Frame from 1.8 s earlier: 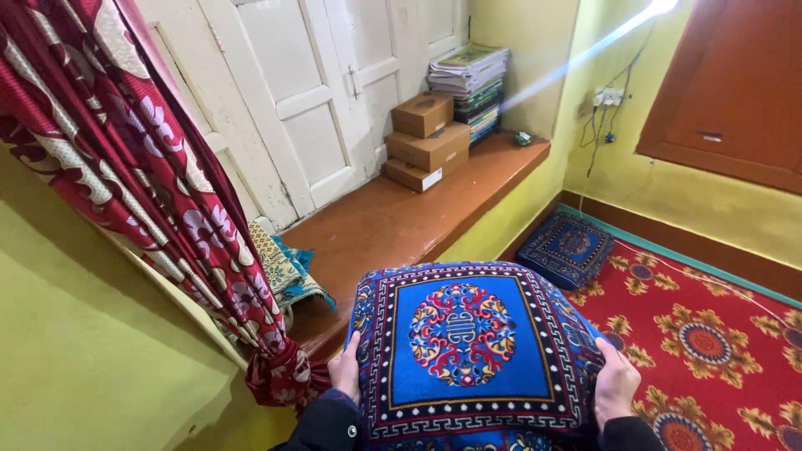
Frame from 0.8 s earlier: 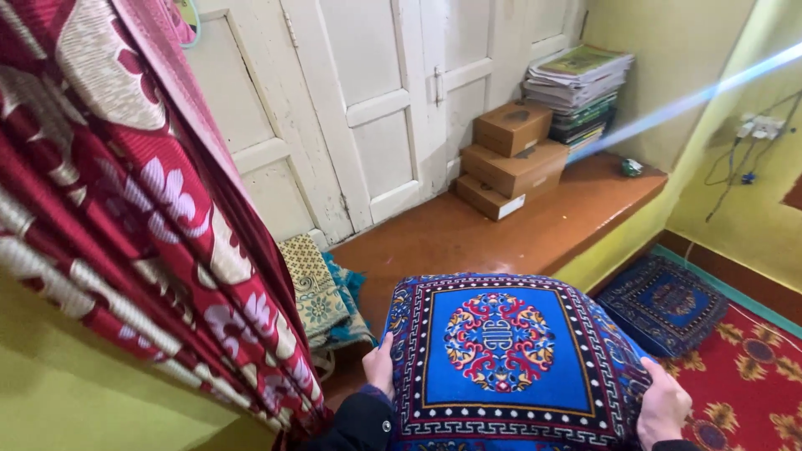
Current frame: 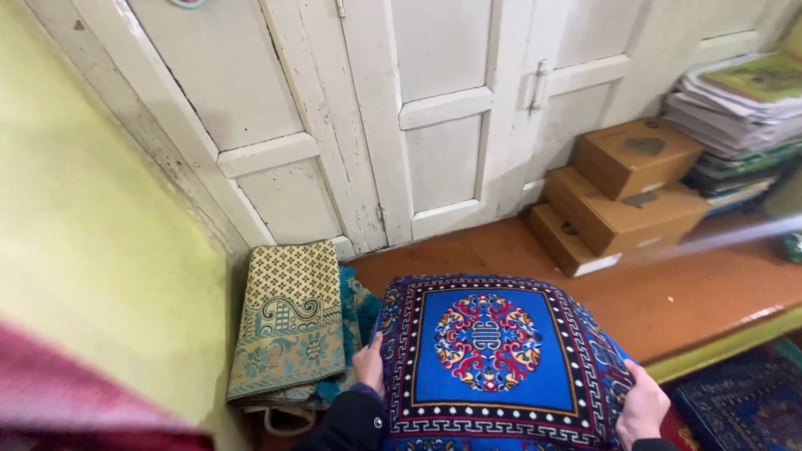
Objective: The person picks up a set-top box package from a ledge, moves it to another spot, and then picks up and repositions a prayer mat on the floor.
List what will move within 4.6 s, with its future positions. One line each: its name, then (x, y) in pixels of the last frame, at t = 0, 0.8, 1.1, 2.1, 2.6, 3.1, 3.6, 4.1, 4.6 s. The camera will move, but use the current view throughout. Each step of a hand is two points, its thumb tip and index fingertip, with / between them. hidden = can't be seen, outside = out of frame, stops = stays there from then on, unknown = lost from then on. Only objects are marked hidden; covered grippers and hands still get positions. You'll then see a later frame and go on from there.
blue patterned cushion: (489, 345) (449, 298) (443, 288) (448, 299) (454, 304) (459, 308) (453, 281) (452, 280) (446, 287)
left hand: (380, 332)/(387, 344) (357, 315)/(364, 336) (355, 298)/(356, 316) (421, 349)/(378, 331) unknown
right hand: (626, 359)/(626, 366) (543, 279)/(544, 288) (531, 261)/(533, 273) unknown

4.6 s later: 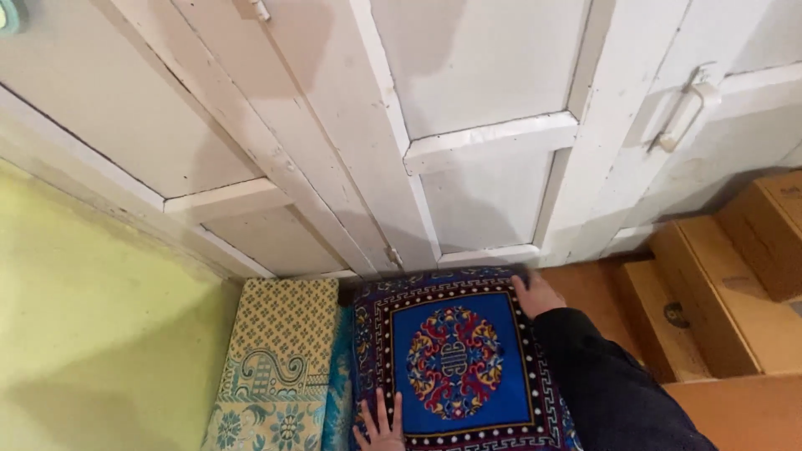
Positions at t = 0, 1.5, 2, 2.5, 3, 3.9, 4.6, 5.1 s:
blue patterned cushion: (455, 363) (450, 375) (451, 378) (450, 376) (448, 376) (448, 386) (444, 389) (440, 389)
left hand: (395, 431)/(399, 391) outside/(391, 387) outside/(393, 387) outside/(390, 387) (421, 437)/(392, 386) (407, 441)/(363, 398) (398, 450)/(356, 414) (389, 450)/(354, 416)
right hand: (514, 275)/(527, 266) (438, 380)/(454, 336) (555, 370)/(580, 364) (540, 378)/(576, 360) (542, 376)/(585, 365) (561, 425)/(598, 419) outside outside

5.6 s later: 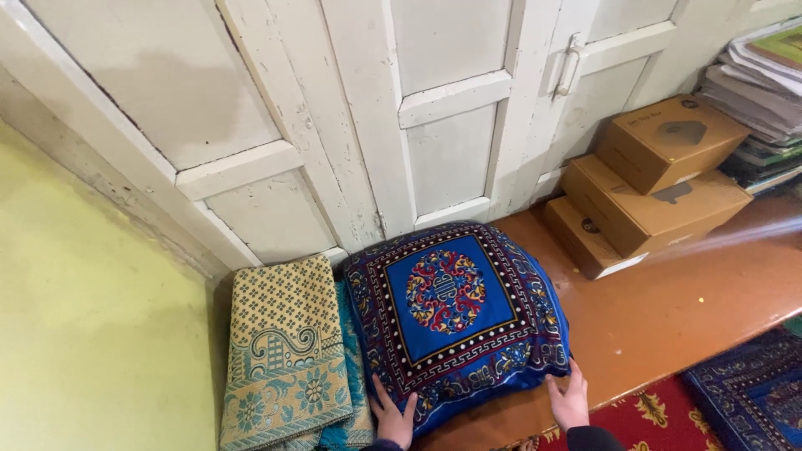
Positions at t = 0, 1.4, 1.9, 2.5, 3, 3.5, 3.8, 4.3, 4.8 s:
blue patterned cushion: (450, 309) (460, 322) stops
right hand: (548, 375)/(570, 357) (575, 446)/(590, 419) outside outside outside outside outside outside outside

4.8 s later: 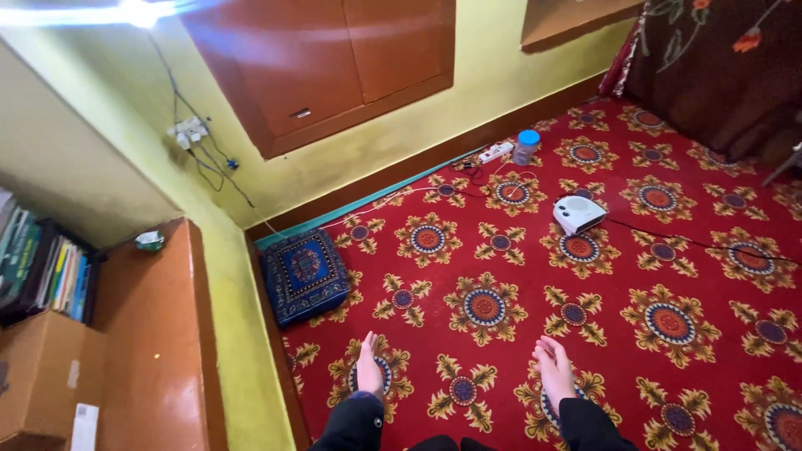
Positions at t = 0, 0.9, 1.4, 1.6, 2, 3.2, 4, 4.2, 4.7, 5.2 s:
left hand: (364, 342)/(371, 331) (379, 313)/(385, 308) (334, 308)/(339, 301) (327, 307)/(334, 303) (326, 303)/(331, 300) (351, 264)/(350, 265) (326, 283)/(325, 279) (314, 284)/(313, 280) (263, 273)/(267, 273) (248, 275)/(251, 275)
right hand: (540, 348)/(541, 337) (538, 310)/(536, 307) (487, 287)/(485, 283) (475, 287)/(473, 283) (467, 271)/(464, 270) (463, 222)/(458, 223) (437, 219)/(435, 218) (423, 219)/(422, 219) (384, 217)/(383, 219) (371, 213)/(370, 215)

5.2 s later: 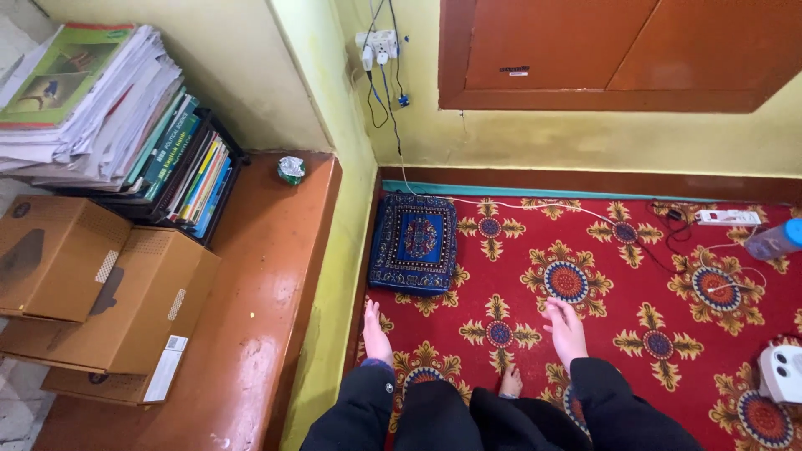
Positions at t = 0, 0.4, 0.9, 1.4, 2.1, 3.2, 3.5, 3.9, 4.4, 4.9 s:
left hand: (368, 312)/(370, 300) (368, 300)/(369, 288) (383, 288)/(380, 278) (415, 289)/(409, 284) (395, 259)/(389, 255) (421, 266)/(412, 270) (453, 251)/(440, 256) (462, 259)/(448, 264) (463, 287)/(447, 293) (468, 307)/(452, 311)
right hand: (552, 305)/(546, 299) (548, 285)/(543, 280) (549, 245)/(543, 241) (562, 227)/(556, 226) (535, 190)/(530, 190) (497, 156)/(490, 157) (503, 142)/(496, 145) (501, 139)/(495, 143) (496, 149)/(489, 152) (494, 151)/(486, 154)

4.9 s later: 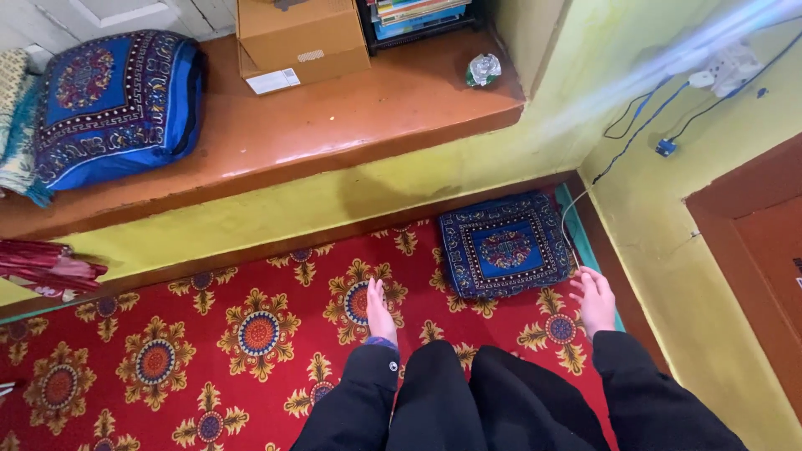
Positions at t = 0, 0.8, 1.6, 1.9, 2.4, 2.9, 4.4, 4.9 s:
blue patterned cushion: (505, 247) (505, 247) (505, 247) (505, 247) (505, 247) (505, 247) (509, 247) (525, 224)
left hand: (368, 289)/(369, 278) (428, 298)/(421, 288) (431, 272)/(423, 265) (427, 256)/(420, 250) (437, 249)/(429, 251) (464, 263)/(450, 266) (470, 247)/(461, 254) (469, 222)/(462, 230)
right hand: (587, 274)/(582, 267) (633, 234)/(625, 230) (608, 224)/(600, 222) (600, 221)/(593, 219) (600, 221)/(594, 220) (577, 220)/(580, 219) (528, 213)/(542, 226) (583, 183)/(582, 195)

